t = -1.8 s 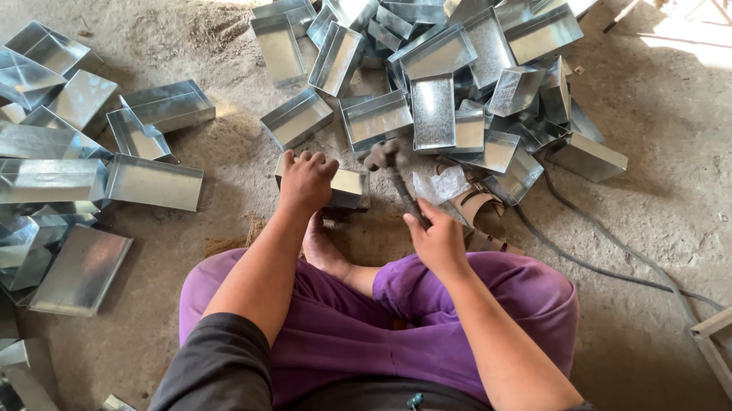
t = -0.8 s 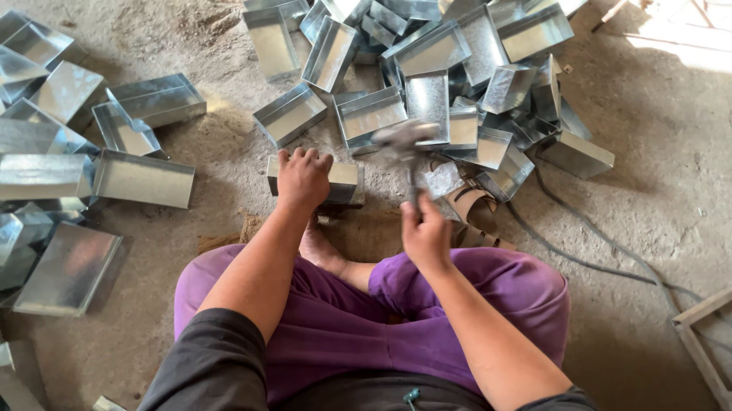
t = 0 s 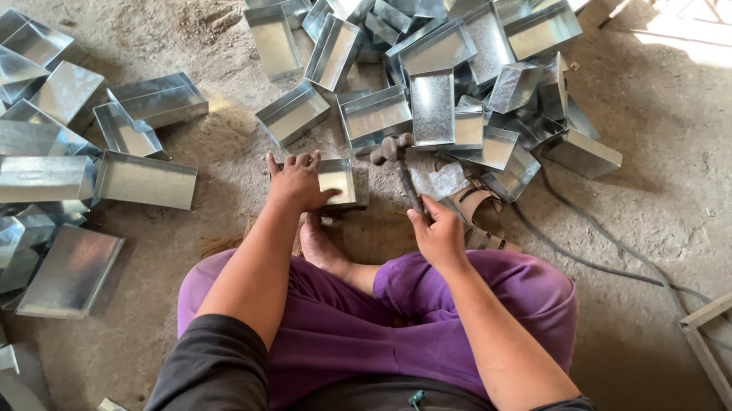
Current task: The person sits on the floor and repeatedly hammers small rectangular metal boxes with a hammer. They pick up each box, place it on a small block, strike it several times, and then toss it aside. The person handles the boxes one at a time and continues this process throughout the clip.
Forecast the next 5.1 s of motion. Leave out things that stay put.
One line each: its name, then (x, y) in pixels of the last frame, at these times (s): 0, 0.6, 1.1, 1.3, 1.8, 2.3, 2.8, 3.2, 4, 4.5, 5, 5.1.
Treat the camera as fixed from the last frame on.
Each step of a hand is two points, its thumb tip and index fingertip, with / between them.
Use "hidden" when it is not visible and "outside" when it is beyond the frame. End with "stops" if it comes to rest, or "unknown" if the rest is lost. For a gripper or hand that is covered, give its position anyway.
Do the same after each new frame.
ball-peen hammer: (406, 180) (385, 198) (448, 178) (388, 182) (397, 200) (379, 220) (385, 228) (368, 220) stops
small rectangular metal box: (318, 184) (314, 179) (297, 197) (291, 195) (299, 171) (320, 143) (317, 171) (346, 87) (336, 62) stops
small rectangular metal box: (71, 271) (71, 271) (71, 271) (71, 271) (71, 271) (71, 271) (71, 271) (71, 271) (71, 271) (66, 237) (149, 205) (177, 193)
left hand: (337, 195)/(317, 149) (326, 215)/(319, 149) (310, 181)/(275, 169) (307, 181)/(273, 165) (321, 193)/(282, 130) (326, 185)/(311, 115) (329, 214)/(318, 146) (351, 123)/(337, 72) (156, 222)/(129, 210) (87, 263)/(32, 228) (172, 228)/(116, 188) (193, 222)/(145, 166)
right hand: (410, 209)/(415, 196) (401, 221)/(404, 203) (425, 203)/(428, 190) (397, 208)/(401, 192) (396, 219)/(398, 221) (376, 235)/(381, 236) (387, 214)/(394, 200) (429, 192)/(429, 178) (233, 186)/(231, 148) (257, 193)/(257, 154) (378, 192)/(379, 169) (371, 203)/(374, 187)

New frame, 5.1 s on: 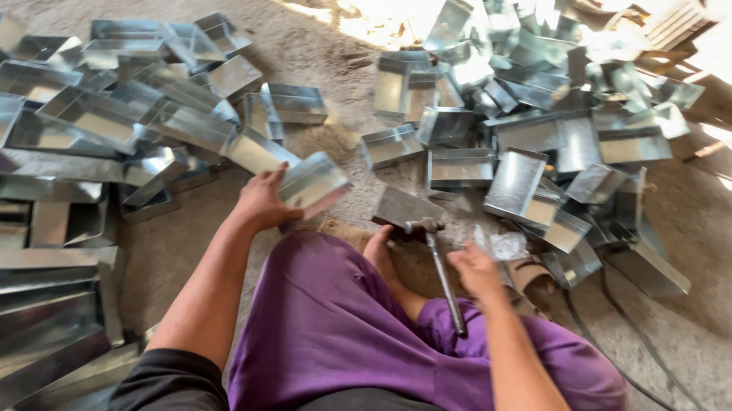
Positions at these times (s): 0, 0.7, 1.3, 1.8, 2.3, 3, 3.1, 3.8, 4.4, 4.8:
ball-peen hammer: (440, 268) (509, 240) (461, 240) (446, 246) (599, 271) (460, 237) (466, 237) (479, 255) (694, 255) (477, 182)
small rectangular metal box: (309, 188) (387, 208) (394, 208) (397, 207) (380, 222) (388, 221) (398, 218) (415, 215) (432, 219) (434, 215)
left hand: (300, 216)/(283, 160) (381, 240)/(388, 181) (382, 239)/(393, 185) (386, 239)/(395, 183) (391, 214)/(362, 197) (396, 223)/(375, 187) (398, 229)/(384, 182) (398, 195)/(400, 189) (412, 212)/(415, 196) (414, 210)/(419, 193)
right hand: (450, 255)/(453, 242) (488, 254)/(503, 235) (457, 259)/(464, 244) (451, 263)/(460, 245) (554, 277)/(563, 261) (458, 253)/(462, 250) (460, 252)/(462, 260) (470, 260)/(468, 266) (661, 258)/(699, 234) (476, 211)/(488, 189)

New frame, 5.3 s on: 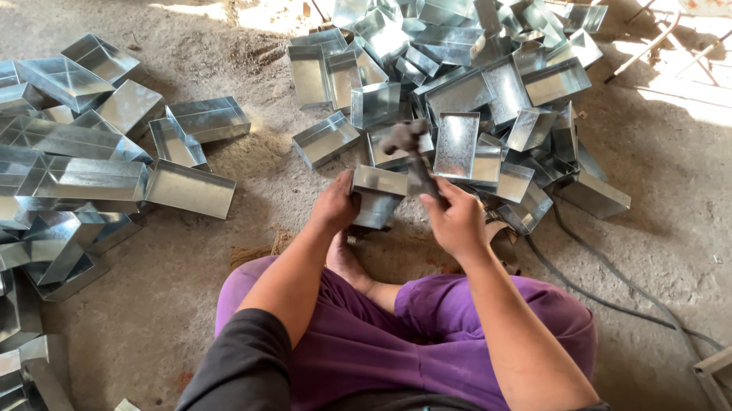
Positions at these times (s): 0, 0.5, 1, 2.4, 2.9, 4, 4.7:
ball-peen hammer: (421, 171) (451, 202) (421, 206) (434, 208) (414, 211) (447, 200) (428, 214)
small rectangular metal box: (376, 196) (335, 198) (335, 205) (331, 195) (335, 200) stops
left hand: (357, 195)/(356, 174) (347, 194)/(362, 182) (335, 190)/(337, 178) (333, 187)/(342, 177) (343, 192)/(347, 190) (345, 196)/(346, 190) (362, 214)/(341, 172)
right hand: (423, 201)/(427, 183) (443, 222)/(447, 207) (420, 223)/(422, 224) (430, 221)/(430, 223) (423, 221)/(425, 212) (430, 215)/(428, 215) (425, 228)/(424, 229)

